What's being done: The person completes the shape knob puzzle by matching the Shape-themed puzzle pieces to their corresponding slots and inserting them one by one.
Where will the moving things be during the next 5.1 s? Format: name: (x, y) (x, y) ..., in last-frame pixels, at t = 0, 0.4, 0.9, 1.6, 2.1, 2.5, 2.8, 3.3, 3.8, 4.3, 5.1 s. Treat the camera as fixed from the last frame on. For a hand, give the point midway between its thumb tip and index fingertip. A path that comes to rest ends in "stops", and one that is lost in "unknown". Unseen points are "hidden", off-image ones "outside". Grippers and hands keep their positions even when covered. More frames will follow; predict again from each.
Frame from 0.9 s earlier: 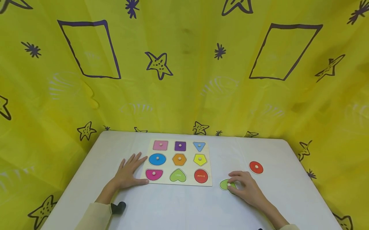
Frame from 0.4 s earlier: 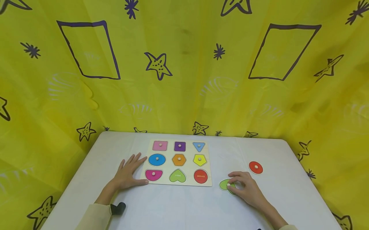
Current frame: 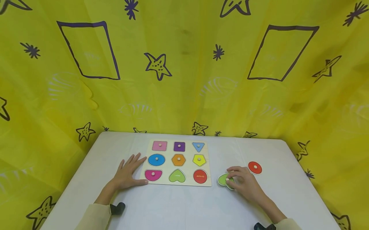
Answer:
green heart puzzle piece: (227, 181) (213, 171) (196, 167) (179, 173) (177, 175) stops
right hand: (229, 181) (215, 172) (198, 168) (181, 173) (179, 176) (179, 177) (179, 177) (187, 171) (213, 164) (238, 162) (256, 166)

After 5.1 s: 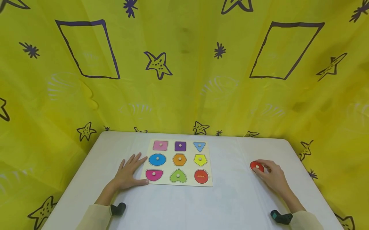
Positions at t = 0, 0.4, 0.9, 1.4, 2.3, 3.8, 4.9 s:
red circle puzzle piece: (257, 167) (257, 167) (257, 167) (257, 167) (246, 161) (210, 170) (202, 176)
right hand: (258, 166) (260, 167) (261, 168) (261, 168) (249, 161) (212, 170) (204, 177)

